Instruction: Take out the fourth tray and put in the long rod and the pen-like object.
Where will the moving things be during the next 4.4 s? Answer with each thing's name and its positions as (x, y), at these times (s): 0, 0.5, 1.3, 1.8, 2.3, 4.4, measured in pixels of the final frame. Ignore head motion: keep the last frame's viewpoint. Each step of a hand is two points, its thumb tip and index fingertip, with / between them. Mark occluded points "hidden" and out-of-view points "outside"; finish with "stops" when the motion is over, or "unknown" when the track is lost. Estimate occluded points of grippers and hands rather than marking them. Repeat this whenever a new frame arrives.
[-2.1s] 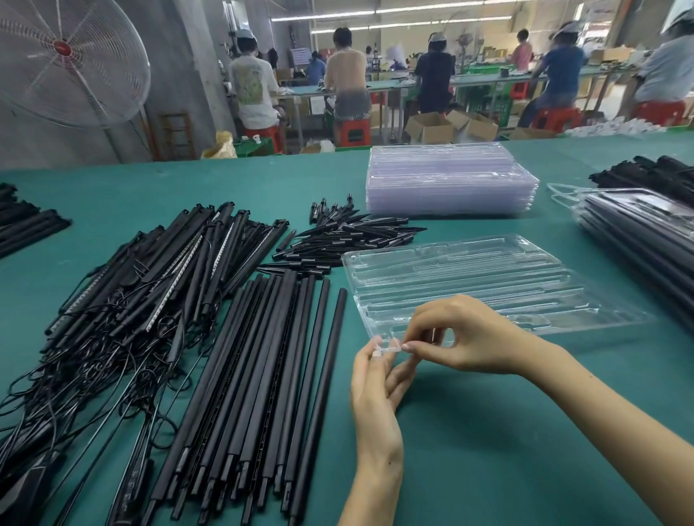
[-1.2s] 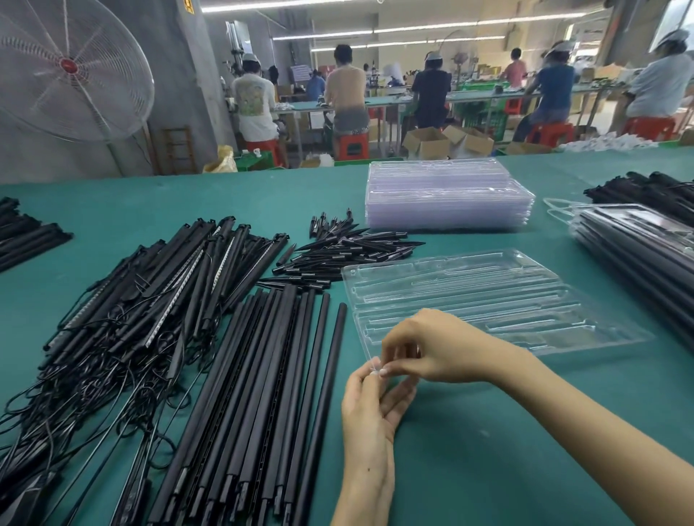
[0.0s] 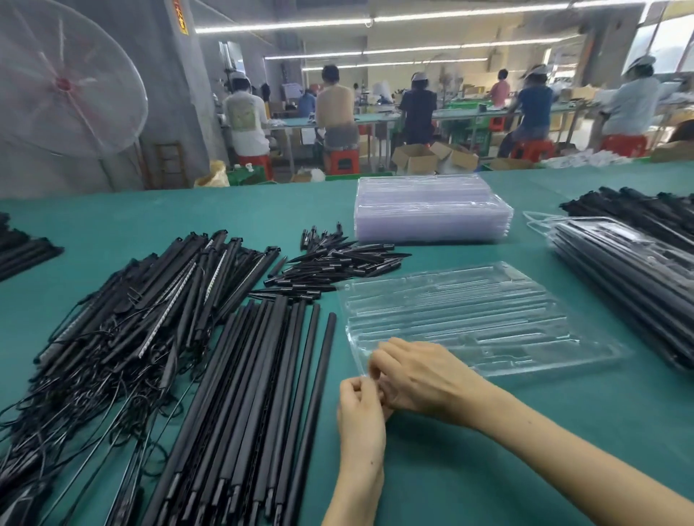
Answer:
clear plastic tray: (466, 323) (474, 337) (476, 326) (478, 336) (469, 344) (441, 364)
clear plastic tray: (466, 320) (481, 316) (485, 313) (482, 316) (475, 281) (508, 209)
left hand: (369, 378)/(380, 383) (379, 391)/(383, 388) (382, 330)/(395, 329) (374, 329)/(378, 335) (371, 332)/(372, 338) (480, 326)/(485, 307)
right hand: (380, 389)/(383, 381) (410, 281)/(403, 281) (381, 319)/(381, 307) (375, 318)/(375, 303) (407, 230)/(415, 234) (548, 225)/(543, 225)

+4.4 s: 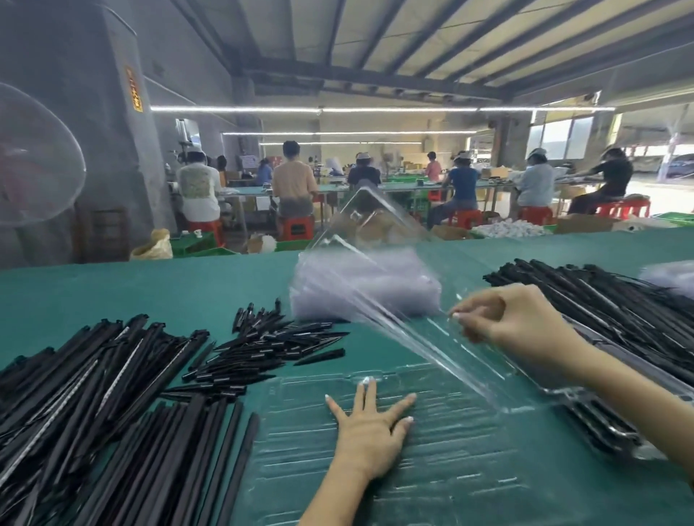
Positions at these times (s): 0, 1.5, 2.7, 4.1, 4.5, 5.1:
clear plastic tray: (385, 456) (393, 465) (376, 379) hidden (387, 441) (389, 445)
clear plastic tray: (418, 304) (424, 198) hidden (361, 266) stops
long black rod: hidden hidden hidden hidden (206, 517) (265, 467)
left hand: (412, 417)/(417, 394) (430, 430)/(431, 387) unknown
right hand: (454, 320)/(450, 319) (457, 210)/(461, 225) unknown

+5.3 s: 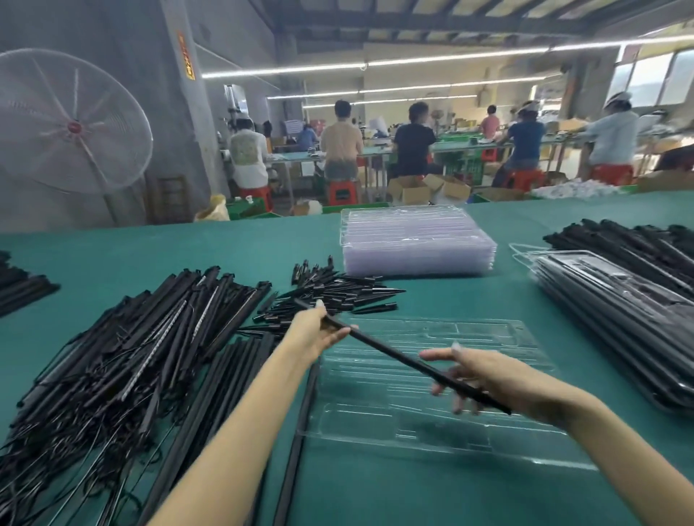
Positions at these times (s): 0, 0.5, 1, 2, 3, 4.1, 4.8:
long black rod: (403, 357) (423, 365) (423, 371) (426, 366) (417, 368) (426, 371) (430, 372)
black pen-like spike: hidden hidden hidden hidden (369, 275) (466, 379) (481, 406)
left hand: (323, 302)/(331, 314) (357, 359)/(347, 356) (355, 361)/(351, 363) (375, 370)/(363, 368) (372, 371)/(357, 364) (363, 372)/(357, 365) (363, 372)/(358, 364)
right hand: (448, 353)/(422, 362) (500, 386)/(484, 371) (505, 388)/(499, 382) (467, 342)/(490, 361) (394, 262)/(387, 263) (476, 373)/(478, 362) (496, 405)/(490, 401)

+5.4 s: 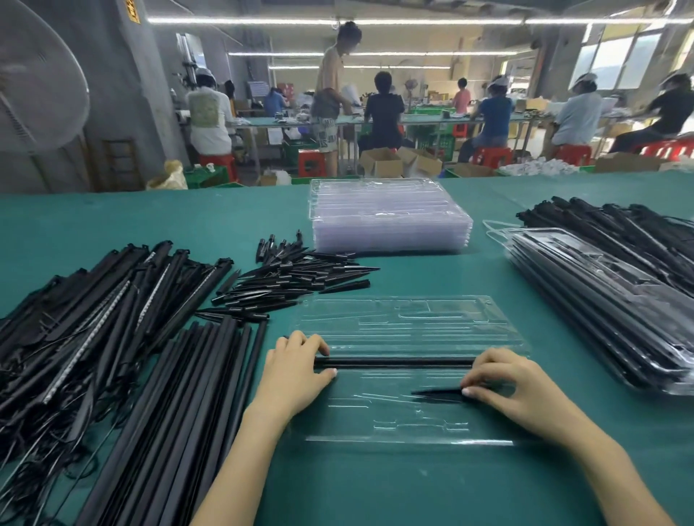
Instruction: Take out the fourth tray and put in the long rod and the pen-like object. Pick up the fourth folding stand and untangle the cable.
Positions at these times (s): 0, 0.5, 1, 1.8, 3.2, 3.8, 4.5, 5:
black folding stand with cable: hidden hidden (115, 341) (253, 312) (240, 406) (311, 312) (349, 351) (340, 369)
left hand: (337, 359)/(329, 345) (279, 333)/(274, 324) (146, 351)/(133, 344) (224, 367)/(229, 351) (175, 412)/(163, 425) (313, 423)/(307, 448) (296, 259)/(303, 272) (291, 311)/(321, 339)
right hand: (463, 396)/(462, 394) (451, 377)/(440, 369) (265, 395)/(259, 397) (212, 316)/(216, 314) (213, 459)/(224, 415) (286, 272)/(296, 281) (297, 370)/(315, 351) (281, 384)/(288, 379)

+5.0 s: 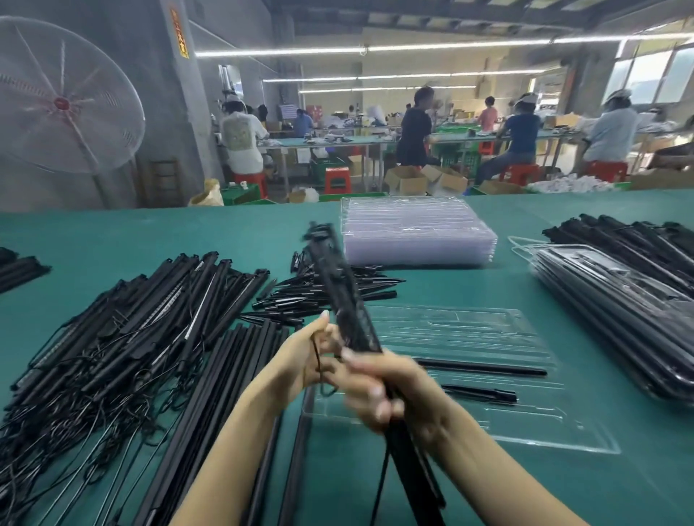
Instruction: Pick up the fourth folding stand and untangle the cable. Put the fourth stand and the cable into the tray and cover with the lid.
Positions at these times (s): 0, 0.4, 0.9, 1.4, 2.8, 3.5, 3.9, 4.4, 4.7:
black folding stand with cable: (374, 363) (415, 365) (426, 386) (449, 346) (425, 318) (418, 373) (427, 375) (426, 364) (433, 369)
left hand: (329, 314)/(355, 340) (399, 411)/(417, 464) (398, 316)/(407, 335) (367, 239)/(386, 252) (377, 339)/(366, 325) (386, 387)/(358, 363) (387, 386)/(359, 362) (395, 376)/(377, 349) (395, 380)/(382, 354)
right hand: (329, 366)/(333, 365) (372, 336)/(394, 342) (383, 351)/(383, 353) (431, 319)/(415, 323) (600, 304)/(591, 295) (581, 315)/(580, 284) (467, 354)/(450, 343) (466, 348)/(471, 346) (503, 364)/(508, 365)

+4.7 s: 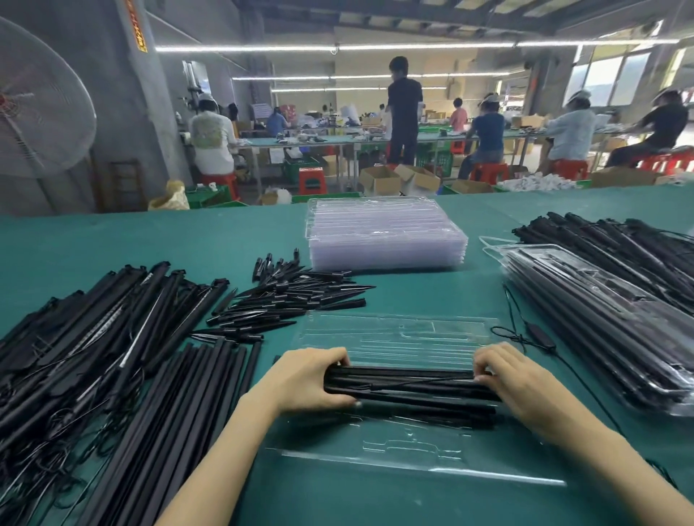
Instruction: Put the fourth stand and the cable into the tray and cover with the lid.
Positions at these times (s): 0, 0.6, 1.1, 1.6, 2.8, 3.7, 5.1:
black folding stand with cable: (401, 386) (402, 379) (411, 381) (410, 334) (410, 390) (405, 400) (371, 391)
left hand: (360, 401)/(346, 371) (331, 391)/(339, 372) (317, 378)/(339, 373) (329, 367)/(330, 358) (309, 377)/(327, 365) (344, 388)/(335, 384) (297, 362)/(282, 320)
right hand: (474, 377)/(480, 378) (488, 373)/(494, 346) (511, 354)/(510, 358) (519, 363)/(521, 362) (560, 344)/(548, 328) (497, 414)/(517, 398) (445, 418)/(437, 387)

